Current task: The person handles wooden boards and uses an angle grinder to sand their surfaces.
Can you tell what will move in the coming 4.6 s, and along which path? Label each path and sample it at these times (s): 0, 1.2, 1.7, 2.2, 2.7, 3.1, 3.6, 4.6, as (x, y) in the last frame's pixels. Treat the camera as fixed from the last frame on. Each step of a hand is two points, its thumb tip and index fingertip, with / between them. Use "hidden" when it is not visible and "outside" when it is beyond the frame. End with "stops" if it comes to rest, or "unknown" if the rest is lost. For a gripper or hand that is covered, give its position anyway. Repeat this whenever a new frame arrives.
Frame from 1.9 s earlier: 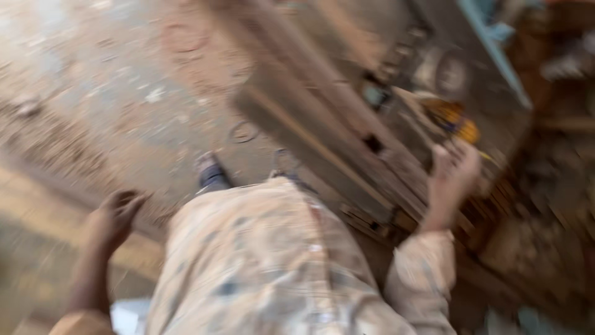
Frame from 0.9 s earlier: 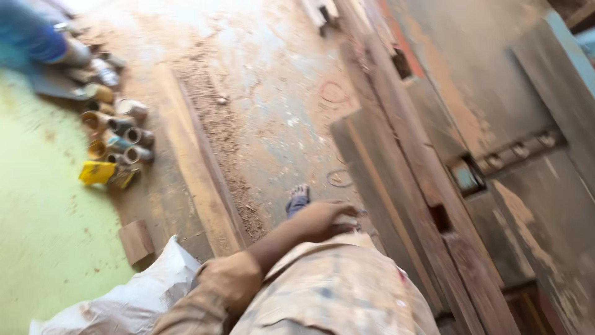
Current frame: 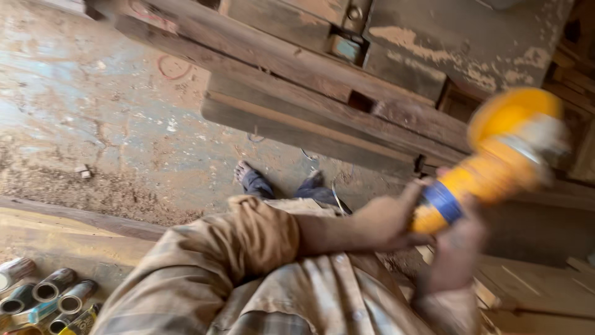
yellow angle grinder: (483, 169) (420, 179) (263, 108) (245, 106) (320, 140) (390, 171) (481, 209) (210, 76)
left hand: (429, 247)/(426, 185) (432, 213)/(399, 170) (283, 136)/(260, 107) (269, 136)/(244, 111) (338, 173)/(312, 140) (398, 204)/(373, 166) (488, 231)/(471, 194) (229, 102)/(211, 78)
right hand: (455, 187)/(457, 162) (430, 179)/(416, 169) (266, 106)/(266, 108) (242, 108)/(247, 104) (321, 144)/(319, 136) (393, 174)/(383, 166) (493, 205)/(478, 197) (202, 77)/(212, 75)

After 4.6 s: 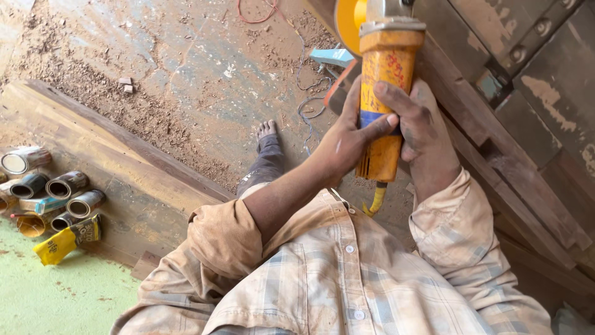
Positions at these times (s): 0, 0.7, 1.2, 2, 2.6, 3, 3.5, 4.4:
yellow angle grinder: (386, 82) (395, 93) (433, 142) (501, 222) (549, 292) (520, 248) (529, 257) (521, 255)
left hand: (397, 118)/(365, 73) (407, 132)/(370, 88) (442, 181)/(405, 132) (500, 261)/(471, 206) (545, 318)/(526, 269) (500, 283)/(497, 236) (516, 289)/(501, 239) (499, 285)/(487, 261)
right hand: (384, 83)/(374, 74) (394, 99)/(386, 87) (437, 153)/(424, 135) (509, 237)/(491, 215) (558, 300)/(545, 280) (518, 265)/(514, 243) (529, 270)/(525, 248) (531, 284)/(523, 256)

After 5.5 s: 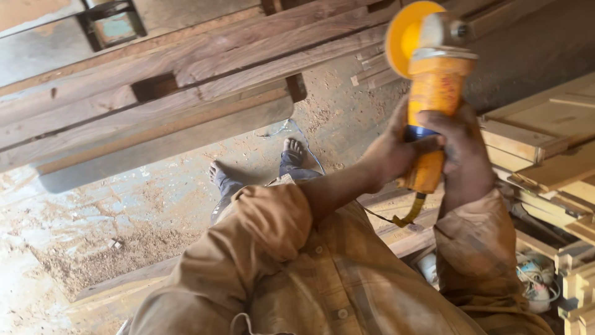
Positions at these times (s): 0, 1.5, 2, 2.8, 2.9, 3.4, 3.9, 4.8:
yellow angle grinder: (433, 98) (388, 89) (138, 77) outside outside outside outside (32, 93)
long dark wooden board: (139, 114) (139, 114) (139, 114) (87, 129) (77, 132) (50, 136) (48, 141) (97, 122)
left hand: (438, 141)/(406, 96) (189, 134)/(171, 122) (66, 157)/(85, 153) outside outside outside outside outside
right hand: (434, 116)/(426, 90) (387, 116)/(370, 87) (147, 112)/(145, 82) outside/(15, 103) outside outside outside (45, 122)/(58, 99)

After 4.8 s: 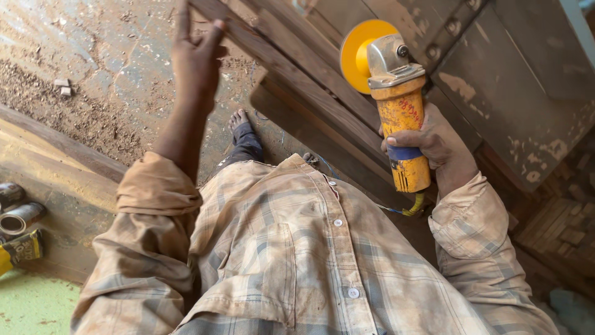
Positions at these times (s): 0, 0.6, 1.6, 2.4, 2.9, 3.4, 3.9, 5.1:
yellow angle grinder: (399, 110) (453, 169) (505, 221) (531, 259) (533, 275) (528, 249) (502, 215) (414, 121)
long dark wooden board: (325, 102) (344, 130) (311, 113) (291, 100) (279, 94) (303, 106) (327, 119) (330, 108)
left hand: (222, 30)/outside (353, 139)/(340, 73) (336, 138)/(318, 78) unknown
right hand: (395, 139)/(389, 116) (450, 196)/(439, 171) (499, 245)/(490, 216) (523, 278)/(514, 251) (526, 289)/(518, 267) (521, 267)/(510, 241) (496, 239)/(486, 210) (408, 149)/(399, 121)

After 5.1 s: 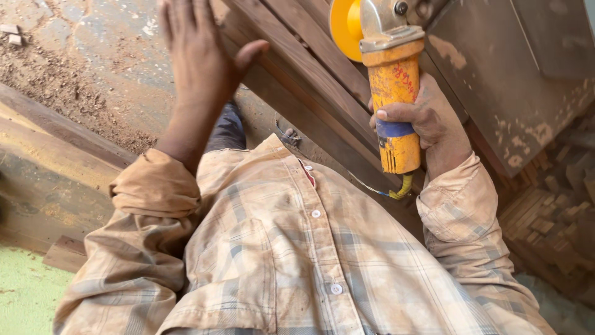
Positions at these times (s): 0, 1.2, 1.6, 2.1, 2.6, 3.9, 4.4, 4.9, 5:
yellow angle grinder: (393, 79) outside (456, 151) (486, 278) (489, 256) outside outside (454, 157) (469, 174)
long dark wooden board: (311, 74) (328, 72) (328, 72) (320, 67) (387, 62) (389, 19) (389, 19) (345, 1) (349, 8)
notched wooden board: (330, 58) (330, 58) (330, 58) (350, 51) hidden hidden hidden hidden hidden
left hand: (264, 44)/outside (232, 62)/outside (320, 120)/(335, 57) (392, 134)/(419, 97) (455, 81)/(429, 59) (268, 17)/outside (285, 52)/(287, 32) outside outside
right hand: (384, 112)/(378, 81) outside (443, 177)/(440, 141) (475, 293)/(472, 268) (479, 274)/(474, 246) outside (316, 28)/(315, 16) (445, 167)/(432, 151) (464, 182)/(449, 167)

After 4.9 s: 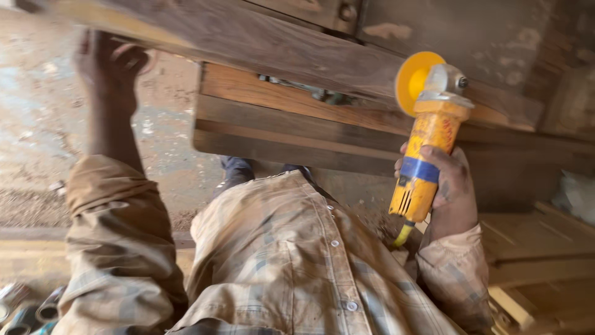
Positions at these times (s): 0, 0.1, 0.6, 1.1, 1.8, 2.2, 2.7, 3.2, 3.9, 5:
yellow angle grinder: (432, 135) (456, 140) (475, 143) (257, 64) (223, 80) (341, 104) (465, 141) (506, 162) (186, 76) (415, 135)
long dark wooden board: (279, 47) (285, 49) (289, 47) (337, 51) (322, 49) (293, 48) (294, 50) (300, 49) (318, 50) (286, 51)
left hand: (95, 22)/(104, 24) (99, 19)/(104, 22) (94, 28)/(114, 26) (119, 28)/(125, 17) (111, 26)/(122, 19) (115, 31)/(117, 20) (106, 33)/(112, 26) (85, 38)/(104, 25) (122, 27)/(126, 17) (114, 38)/(126, 28)
right hand: (426, 150)/(413, 136) (453, 152)/(437, 140) (473, 156)/(460, 137) (253, 97)/(253, 83) (217, 117)/(224, 105) (334, 131)/(330, 114) (459, 152)/(448, 135) (505, 171)/(488, 156) (180, 109)/(189, 101) (403, 150)/(399, 136)

